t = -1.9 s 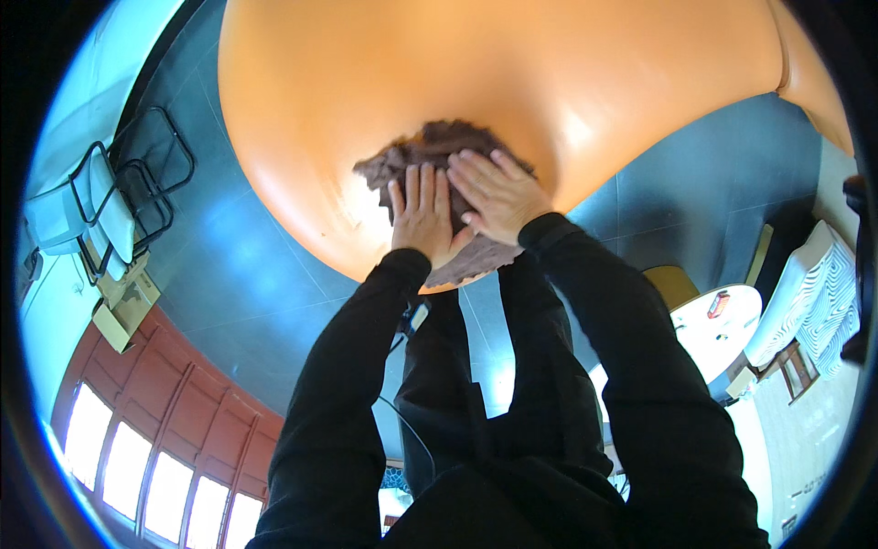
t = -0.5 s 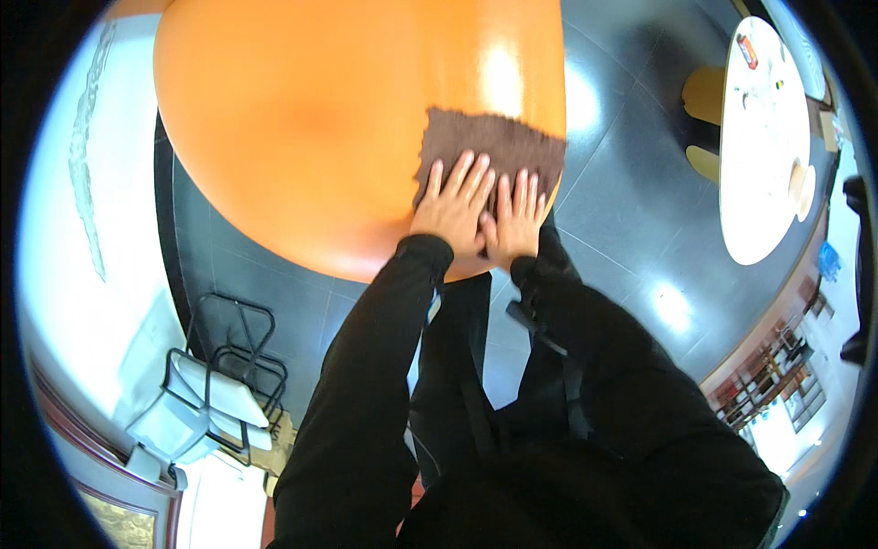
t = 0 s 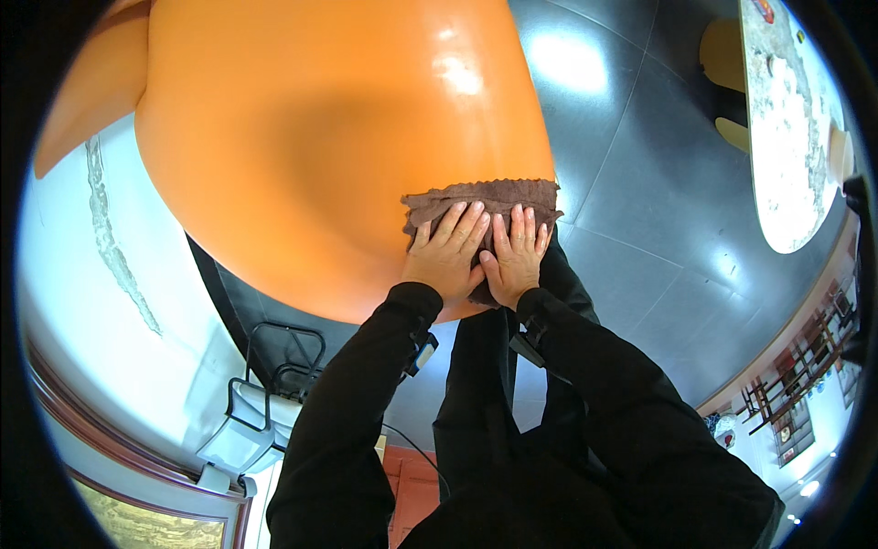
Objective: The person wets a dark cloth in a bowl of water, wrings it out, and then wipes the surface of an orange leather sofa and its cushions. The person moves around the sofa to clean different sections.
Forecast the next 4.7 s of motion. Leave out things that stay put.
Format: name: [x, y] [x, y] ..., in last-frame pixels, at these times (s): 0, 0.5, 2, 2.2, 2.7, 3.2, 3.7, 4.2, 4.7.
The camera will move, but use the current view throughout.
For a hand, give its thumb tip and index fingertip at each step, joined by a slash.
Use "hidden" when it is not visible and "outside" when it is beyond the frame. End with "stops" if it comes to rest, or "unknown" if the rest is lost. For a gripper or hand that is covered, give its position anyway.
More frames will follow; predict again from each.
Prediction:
dark brown cloth: [483, 226] [471, 84] [447, 223] [453, 215] [455, 180] [400, 135] [387, 117] [395, 171] [404, 240]
left hand: [482, 261]/[482, 215] [488, 40]/outside [436, 271]/[448, 239] [445, 252]/[457, 220] [447, 203]/[468, 163] [385, 112]/[386, 55] [358, 96]/[340, 43] [369, 219]/[370, 173] [382, 289]/[390, 249]
right hand: [483, 254]/[497, 213] [481, 24]/outside [434, 262]/[465, 235] [445, 241]/[479, 216] [452, 194]/[494, 164] [391, 104]/[425, 61] [356, 88]/[374, 40] [371, 220]/[385, 180] [383, 290]/[401, 258]

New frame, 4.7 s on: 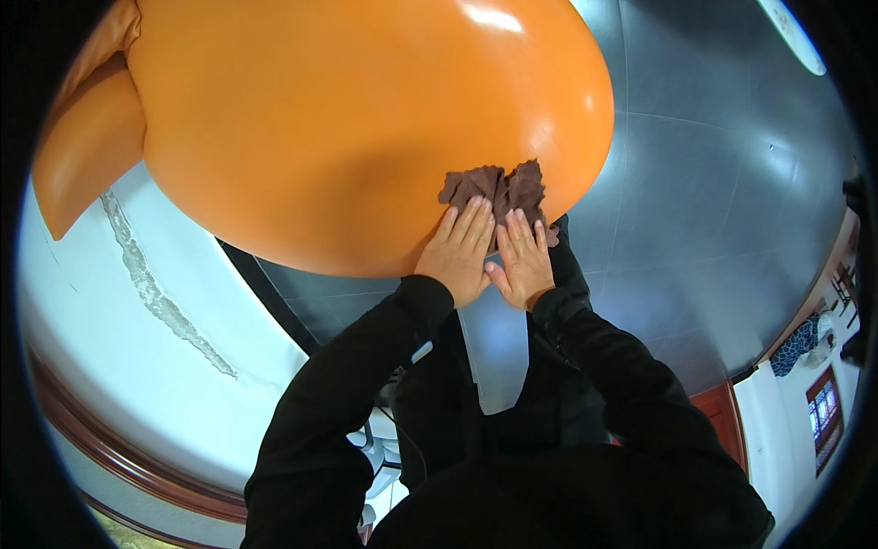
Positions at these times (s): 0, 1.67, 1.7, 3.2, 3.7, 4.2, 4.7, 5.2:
dark brown cloth: [501, 200] [564, 150] [562, 150] [325, 202] [419, 233] [270, 220] [222, 203] [343, 254]
left hand: [491, 262]/[489, 213] [553, 210]/[575, 176] [550, 212]/[572, 179] [320, 297]/[291, 287] [337, 303]/[313, 292] [333, 313]/[313, 303] [336, 328]/[317, 319] [339, 326]/[326, 316]
right hand: [489, 264]/[501, 224] [555, 198]/[587, 182] [553, 199]/[587, 182] [362, 241]/[329, 214] [445, 277]/[418, 242] [285, 231]/[256, 208] [228, 215]/[209, 203] [361, 276]/[352, 263]

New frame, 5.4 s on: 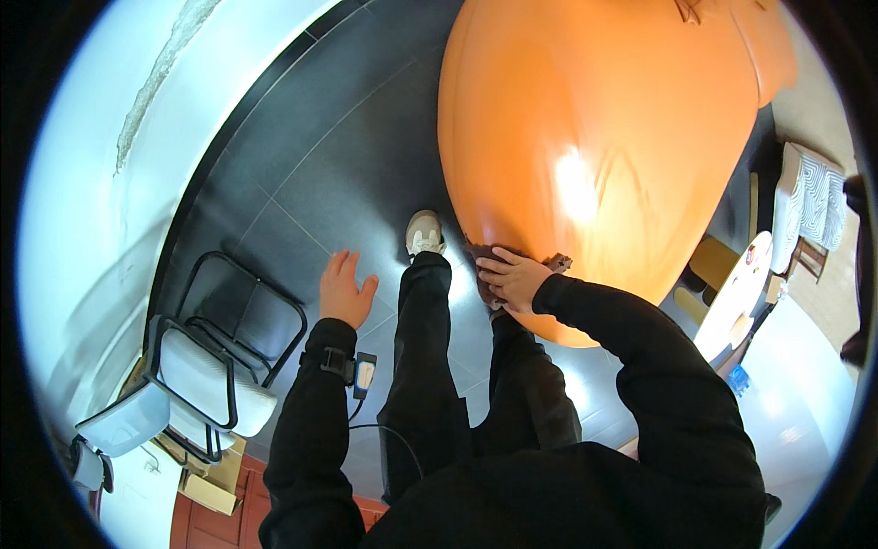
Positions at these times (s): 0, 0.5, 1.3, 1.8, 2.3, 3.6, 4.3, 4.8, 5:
dark brown cloth: [505, 272] [487, 204] [512, 170] [549, 303] [560, 301] [608, 145] [595, 243] [653, 159] [654, 139]
left hand: [370, 278]/[354, 254] [360, 285]/[345, 265] [385, 273]/[373, 245] [431, 296]/[422, 268] [400, 275]/[386, 247] [381, 210]/[369, 185] [372, 217]/[361, 193] [335, 231]/[324, 214] [336, 243]/[326, 228]
right hand: [501, 303]/[491, 285] [507, 228]/[483, 204] [528, 228]/[529, 186] [556, 341]/[567, 314] [554, 318]/[575, 295] [592, 178]/[614, 151] [589, 227]/[616, 235] [677, 121]/[694, 140] [664, 101]/[686, 117]

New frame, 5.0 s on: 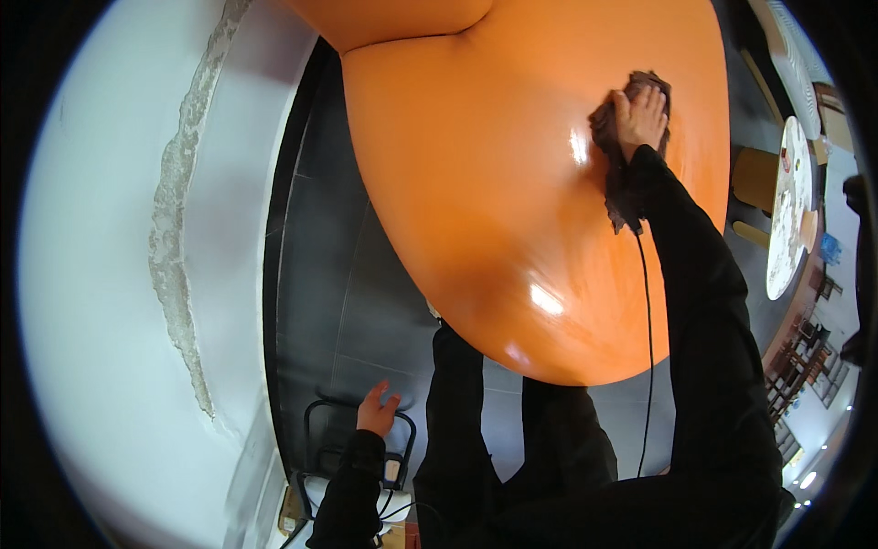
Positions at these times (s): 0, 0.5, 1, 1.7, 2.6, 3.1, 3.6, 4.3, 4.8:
dark brown cloth: [627, 141] [488, 119] [450, 130] [406, 110] [497, 301] [506, 254] [528, 132] [552, 356] [596, 299]
left hand: [396, 396]/[385, 382] [407, 395]/[397, 380] [407, 392]/[396, 377] [380, 399]/[368, 385] [477, 433]/[472, 412] [470, 434]/[469, 415] stops
right hand: [614, 91]/[648, 86] [439, 113]/[461, 67] [391, 148]/[392, 98] [356, 88]/[353, 69] [484, 351]/[462, 330] [510, 270]/[483, 239] [532, 137]/[539, 95] [557, 388]/[553, 360] [591, 283]/[615, 252]

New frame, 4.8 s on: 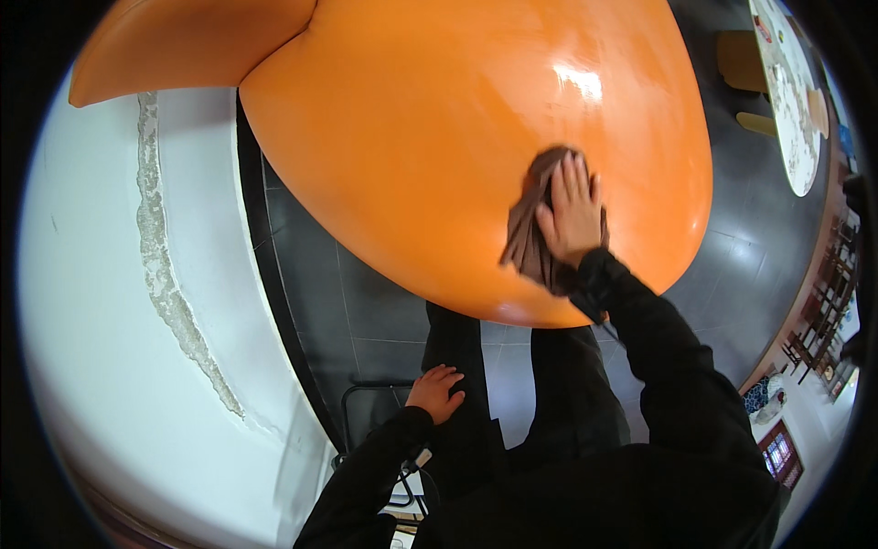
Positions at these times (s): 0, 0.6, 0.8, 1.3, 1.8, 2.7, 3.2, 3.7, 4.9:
dark brown cloth: [551, 224] [545, 88] [560, 109] [632, 242] [631, 249] [628, 248] [689, 175] [666, 172] outside
left hand: [461, 395]/[459, 375] [455, 397]/[454, 377] [454, 394]/[452, 376] [464, 393]/[454, 374] [486, 374]/[473, 359] [526, 353]/[513, 341] [636, 325]/[620, 314] [629, 330]/[613, 322] [760, 194]/[744, 184]
right hand: [540, 207]/[558, 165] [534, 51]/[552, 18] [562, 121]/[575, 83] [634, 253]/[661, 236] [653, 240]/[670, 243] [662, 214]/[646, 214] [684, 140]/[674, 123] [661, 183]/[639, 150] outside

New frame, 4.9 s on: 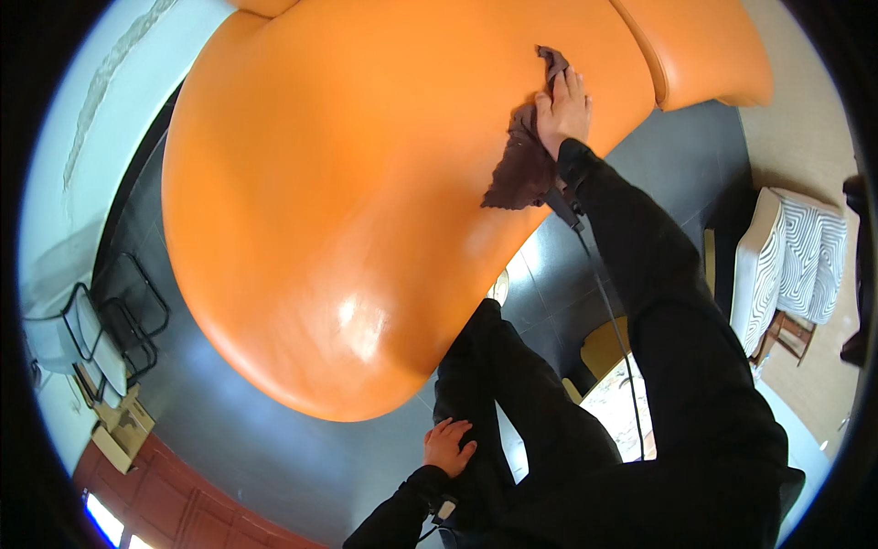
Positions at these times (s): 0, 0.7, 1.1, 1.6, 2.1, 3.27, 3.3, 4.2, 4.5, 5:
dark brown cloth: [532, 144] [364, 283] [403, 243] [588, 51] [602, 58] [495, 157] [508, 145] [595, 150] [488, 262] [457, 325]
left hand: [472, 446]/[467, 426] [472, 440]/[467, 422] [509, 416]/[498, 403] [579, 365]/[564, 352] [581, 370]/[570, 358] [575, 362]/[564, 352] [575, 362]/[564, 352] [575, 371]/[566, 360] [576, 380]/[564, 382] [579, 374]/[566, 371]
right hand: [541, 95]/[558, 72] [361, 320]/[338, 300] [412, 231]/[389, 216] [606, 41]/[592, 12] [587, 36]/[623, 26] [523, 195]/[497, 164] [537, 184]/[512, 150] [593, 156]/[605, 152] [486, 274]/[513, 259] [463, 316]/[466, 325]

